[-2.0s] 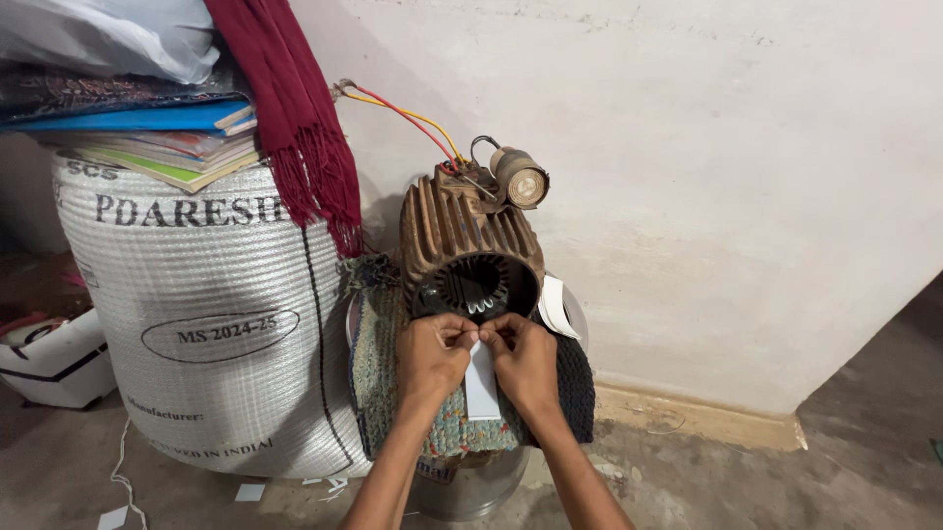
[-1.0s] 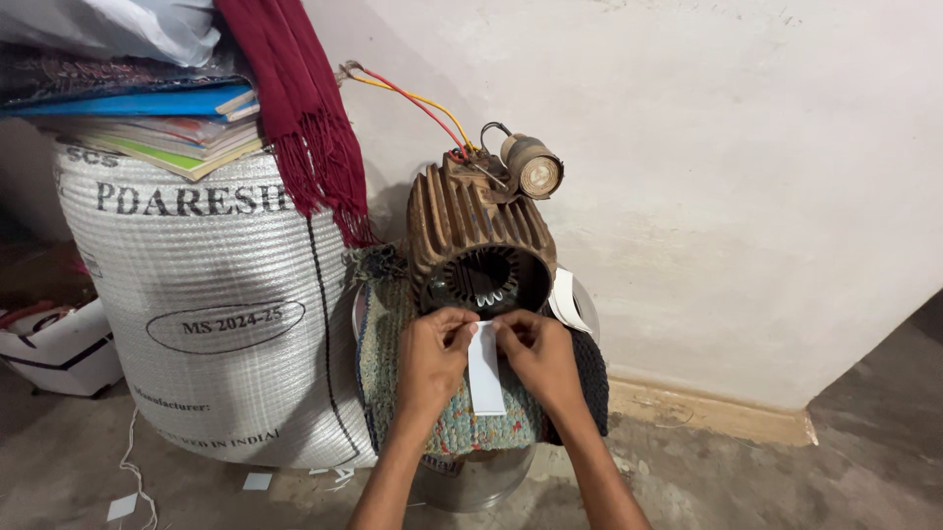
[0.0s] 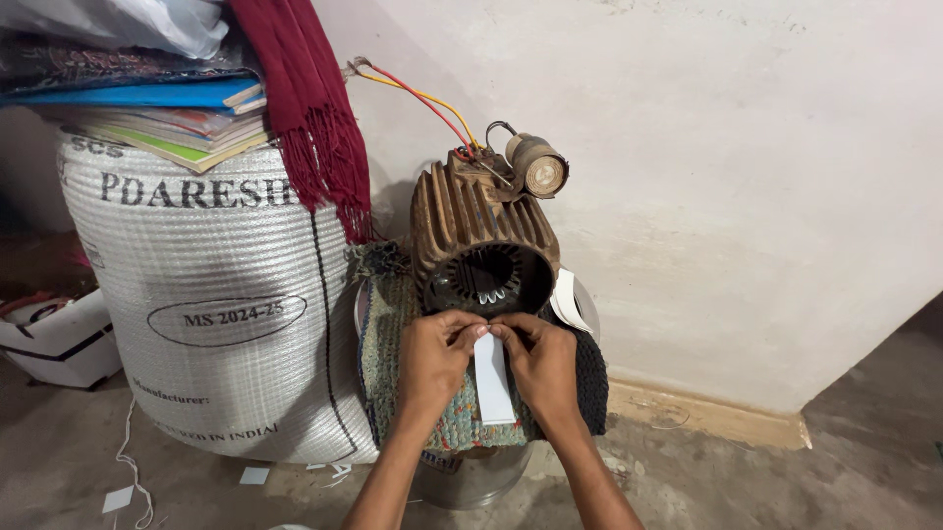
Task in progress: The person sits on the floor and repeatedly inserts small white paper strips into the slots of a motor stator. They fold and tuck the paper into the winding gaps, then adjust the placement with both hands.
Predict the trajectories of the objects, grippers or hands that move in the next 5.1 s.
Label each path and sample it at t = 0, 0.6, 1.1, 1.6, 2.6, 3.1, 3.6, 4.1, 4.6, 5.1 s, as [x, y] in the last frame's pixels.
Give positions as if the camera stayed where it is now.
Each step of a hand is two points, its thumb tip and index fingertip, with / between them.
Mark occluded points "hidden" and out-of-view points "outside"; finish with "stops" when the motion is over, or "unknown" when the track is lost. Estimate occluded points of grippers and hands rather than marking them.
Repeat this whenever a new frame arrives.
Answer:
white paper strip: [492, 378] [493, 380] [500, 389] [520, 371] [503, 371] [507, 379] [506, 369] [502, 399] [523, 367] [507, 344]
left hand: [486, 328]/[486, 322] [484, 329]/[483, 325] [494, 333]/[487, 331] [484, 325]/[485, 321] [494, 323]/[492, 313] [499, 330]/[491, 318] [490, 320]/[485, 314] [495, 345]/[488, 329] [478, 336]/[480, 312] [494, 336]/[494, 294]
right hand: [499, 327]/[498, 320] [497, 328]/[501, 324] [499, 336]/[505, 323] [528, 321]/[525, 319] [529, 326]/[517, 316] [514, 324]/[519, 320] [521, 317]/[526, 314] [513, 343]/[519, 337] [534, 314]/[536, 312] [503, 309]/[497, 307]

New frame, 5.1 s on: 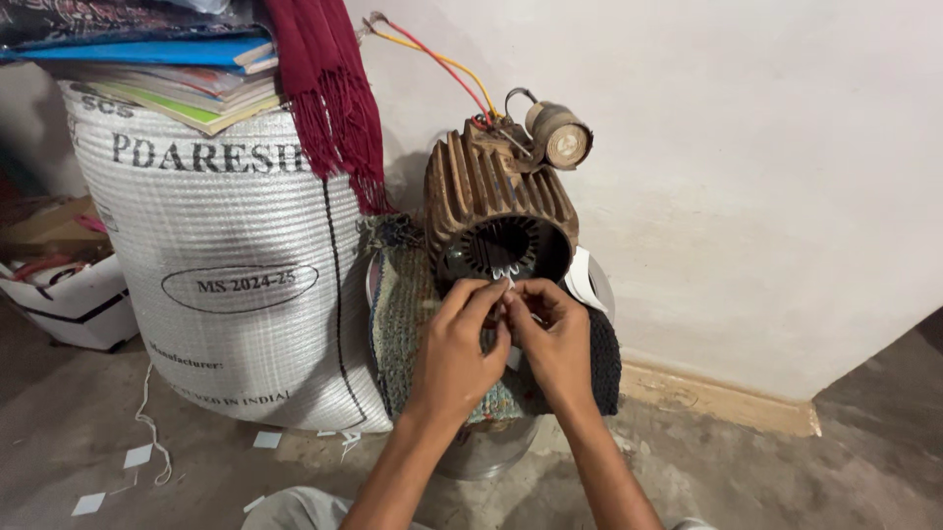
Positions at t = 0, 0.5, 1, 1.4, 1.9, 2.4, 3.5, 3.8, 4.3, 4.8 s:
white paper strip: [513, 327] [501, 313] [504, 323] [510, 321] [513, 304] [500, 300] [495, 298] [507, 305] [525, 297] [521, 298]
left hand: [502, 320]/[502, 283] [496, 295]/[492, 283] [506, 315]/[484, 310] [467, 290]/[463, 270] [509, 292]/[501, 280] [494, 296]/[491, 284] [487, 288]/[479, 277] [511, 295]/[502, 280] [519, 306]/[509, 305] [515, 301]/[508, 294]
right hand: [510, 295]/[504, 293] [512, 295]/[515, 294] [510, 318]/[520, 304] [531, 302]/[541, 310] [522, 286]/[528, 278] [506, 290]/[514, 282] [518, 286]/[516, 282] [523, 290]/[525, 284] [531, 285]/[533, 283] [533, 292]/[538, 281]

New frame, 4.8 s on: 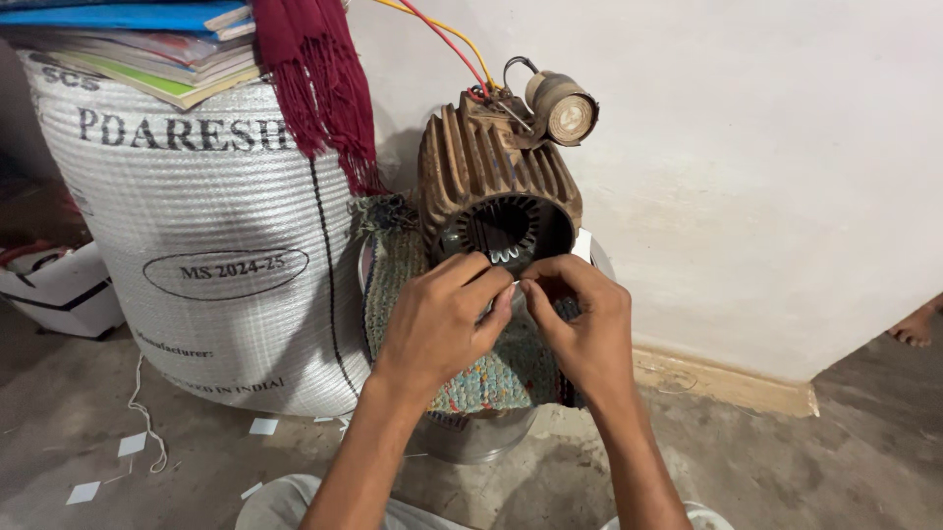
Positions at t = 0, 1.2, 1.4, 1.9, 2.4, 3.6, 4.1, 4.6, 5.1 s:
white paper strip: [517, 290] [507, 315] [507, 314] [504, 306] [507, 306] [505, 272] [505, 285] [517, 293] [517, 299]
left hand: [511, 294]/[504, 287] [502, 303]/[493, 299] [502, 302]/[494, 299] [499, 291]/[496, 288] [511, 291]/[499, 290] [489, 262]/[492, 256] [475, 289]/[465, 264] [517, 274]/[511, 266] [523, 278]/[510, 269]
right hand: [529, 283]/[534, 273] [512, 285]/[520, 279] [514, 286]/[522, 281] [506, 288]/[506, 285] [518, 293]/[519, 289] [521, 290]/[520, 293] [543, 273]/[553, 263] [532, 277]/[531, 267] [531, 277]/[534, 271]

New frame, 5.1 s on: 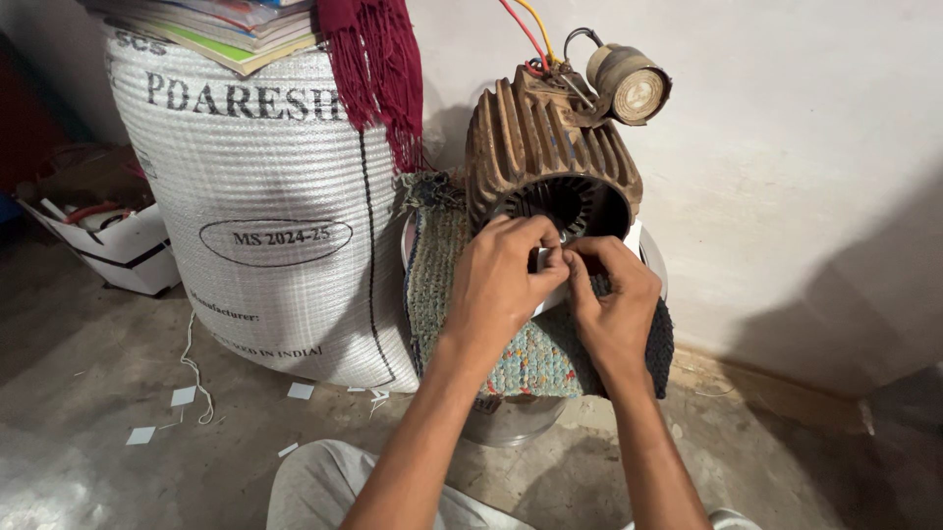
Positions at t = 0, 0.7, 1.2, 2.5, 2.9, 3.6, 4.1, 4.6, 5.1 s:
white paper strip: [553, 280] [582, 274] [574, 272] [560, 259] [561, 284] [551, 297] [534, 291] [532, 266] [535, 252]
left hand: [560, 255]/[546, 244] [540, 237]/[534, 232] [571, 244]/[561, 238] [555, 242]/[552, 235] [561, 254]/[553, 248] [542, 274]/[537, 263] [526, 269]/[515, 269] [527, 252]/[521, 244] [530, 238]/[526, 225]
right hand: [570, 256]/[573, 249] [610, 248]/[609, 253] [580, 251]/[589, 243] [585, 242]/[588, 228] [579, 246]/[582, 233] [558, 248]/[559, 237] [544, 250]/[551, 243] [542, 253]/[542, 242] [547, 231]/[547, 225]

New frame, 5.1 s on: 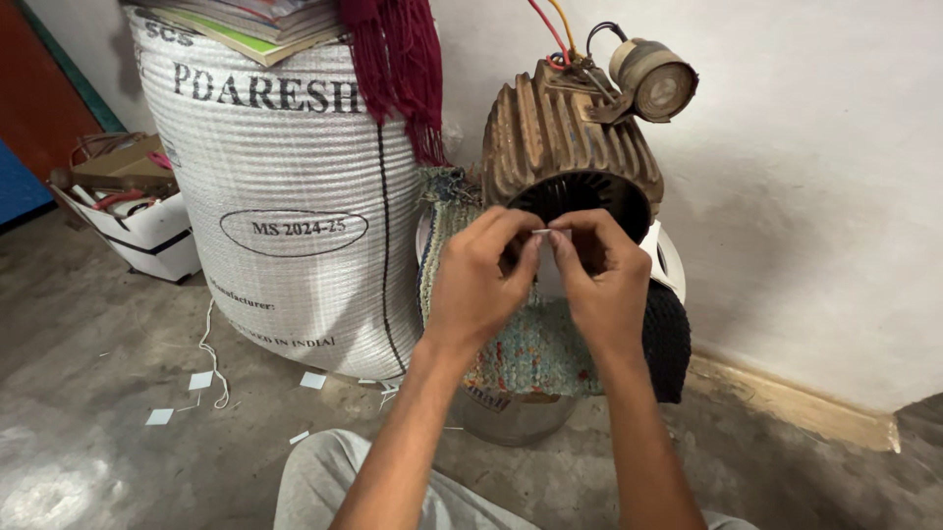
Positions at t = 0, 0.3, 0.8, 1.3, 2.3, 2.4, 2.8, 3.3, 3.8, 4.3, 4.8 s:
white paper strip: [545, 253] [544, 262] [531, 267] [545, 262] [547, 263] [541, 265] [553, 258] [574, 282] [565, 286] [587, 279] [591, 280]
left hand: [540, 240]/[537, 228] [534, 237]/[532, 225] [524, 235]/[515, 235] [527, 270]/[517, 248] [553, 289]/[536, 282] [551, 295]/[536, 279] [539, 286]/[538, 254] [526, 273]/[532, 251] [535, 279]/[533, 251] [540, 278]/[546, 260] [551, 285]/[553, 260]
right hand: [557, 234]/[557, 228] [549, 235]/[552, 233] [541, 248]/[552, 249] [568, 241]/[562, 233] [541, 268]/[538, 249] [541, 265]/[537, 246] [550, 267]/[544, 243] [624, 300]/[615, 292] [575, 306]/[577, 273] [579, 293]/[585, 289] [577, 295]/[584, 291]

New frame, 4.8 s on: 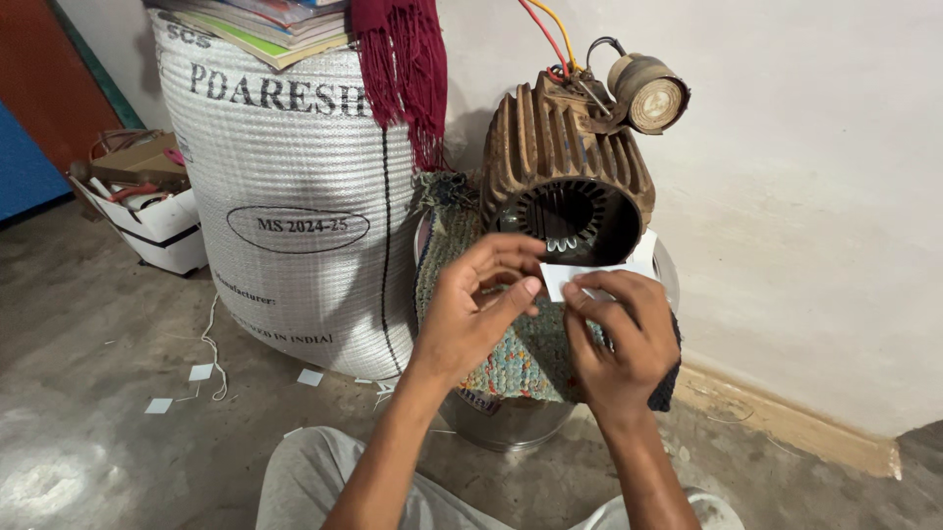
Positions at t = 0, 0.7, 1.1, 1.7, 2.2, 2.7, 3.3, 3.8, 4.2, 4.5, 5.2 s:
white paper strip: [584, 281] [550, 282] [556, 296] [569, 285] [561, 256] [557, 258] [542, 262] [551, 271] [559, 267] [546, 276] [557, 292]
left hand: [539, 286]/[543, 258] [517, 267]/[522, 261] [546, 260]/[541, 256] [539, 237]/[522, 241] [556, 256]/[550, 249] [545, 267]/[548, 260] [513, 244]/[511, 239] [499, 273]/[482, 260] [569, 261]/[561, 247] [560, 266]/[541, 262] [530, 234]/[522, 235]
right hand: [568, 298]/[575, 293] [578, 282]/[579, 270] [562, 258]/[568, 247] [603, 263]/[603, 257] [576, 254]/[586, 246] [567, 254]/[574, 254] [577, 281]/[578, 263] [601, 263]/[592, 255] [570, 263]/[568, 254] [574, 269]/[579, 263] [587, 275]/[589, 272]

